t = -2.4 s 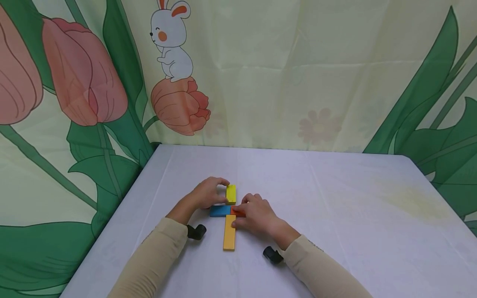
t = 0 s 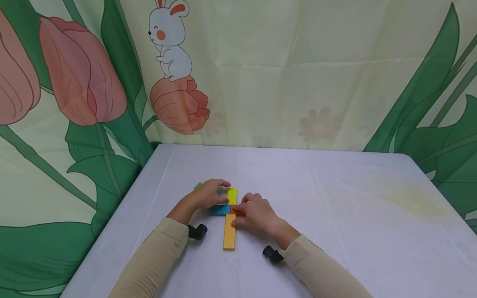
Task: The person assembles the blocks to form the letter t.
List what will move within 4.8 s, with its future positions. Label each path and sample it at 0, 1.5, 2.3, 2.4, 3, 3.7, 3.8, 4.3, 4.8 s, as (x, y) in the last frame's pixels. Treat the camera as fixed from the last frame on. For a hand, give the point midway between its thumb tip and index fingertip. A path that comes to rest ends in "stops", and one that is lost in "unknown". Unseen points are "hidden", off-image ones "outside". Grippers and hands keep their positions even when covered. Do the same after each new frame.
green square block: (198, 185) (199, 188) (197, 191) (197, 191) (195, 193) (191, 200) (191, 202) (190, 213) (194, 223)
left hand: (232, 194) (203, 188) (198, 190) (198, 191) (198, 193) (193, 199) (193, 201) (193, 213) (198, 225)

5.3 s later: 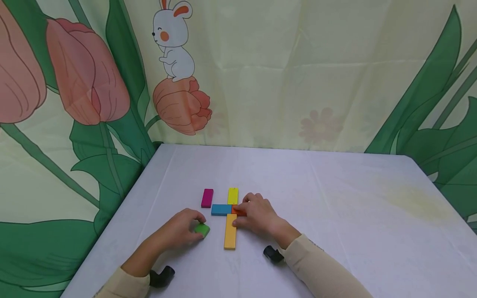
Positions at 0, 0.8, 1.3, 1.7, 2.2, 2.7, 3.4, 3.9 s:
green square block: (202, 230) (216, 242) (225, 249) (230, 252) (233, 257) stops
left hand: (207, 233) (220, 247) (229, 256) (233, 258) (235, 260) stops

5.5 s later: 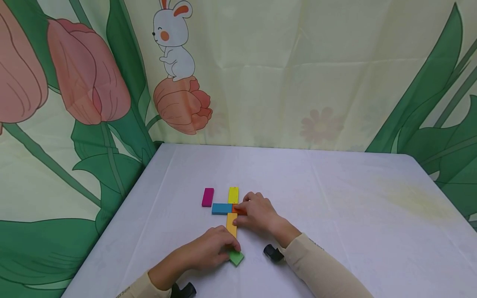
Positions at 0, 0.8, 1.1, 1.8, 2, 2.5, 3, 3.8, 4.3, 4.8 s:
left hand: (237, 260) (232, 250) (226, 238) (212, 203) (211, 200) (210, 198) (207, 199) (203, 196) stops

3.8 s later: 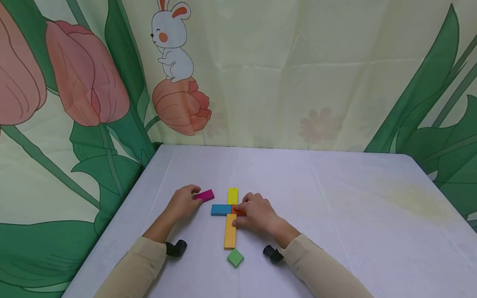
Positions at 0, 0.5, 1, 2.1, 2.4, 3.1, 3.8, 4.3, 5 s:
magenta rectangular block: (204, 196) (204, 196) (203, 197) (201, 202) (204, 204) (212, 210) (216, 220) (216, 223) (219, 228)
left hand: (202, 197) (202, 196) (203, 198) (200, 203) (204, 207) (214, 214) (217, 224) (217, 228) (219, 233)

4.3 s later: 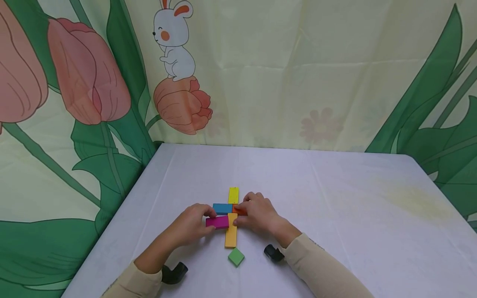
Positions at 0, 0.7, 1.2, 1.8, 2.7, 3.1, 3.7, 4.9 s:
magenta rectangular block: (218, 223) (220, 228) (226, 234) (235, 249) (253, 267) (257, 272) stops
left hand: (219, 228) (220, 232) (225, 240) (235, 253) (252, 272) (256, 276) (258, 278) (254, 274)

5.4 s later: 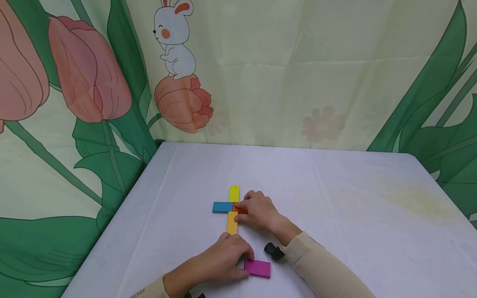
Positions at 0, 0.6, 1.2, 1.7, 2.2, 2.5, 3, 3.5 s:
left hand: (253, 273) (256, 270) (256, 271) (254, 270) (253, 270) (253, 269) (242, 257) (234, 255)

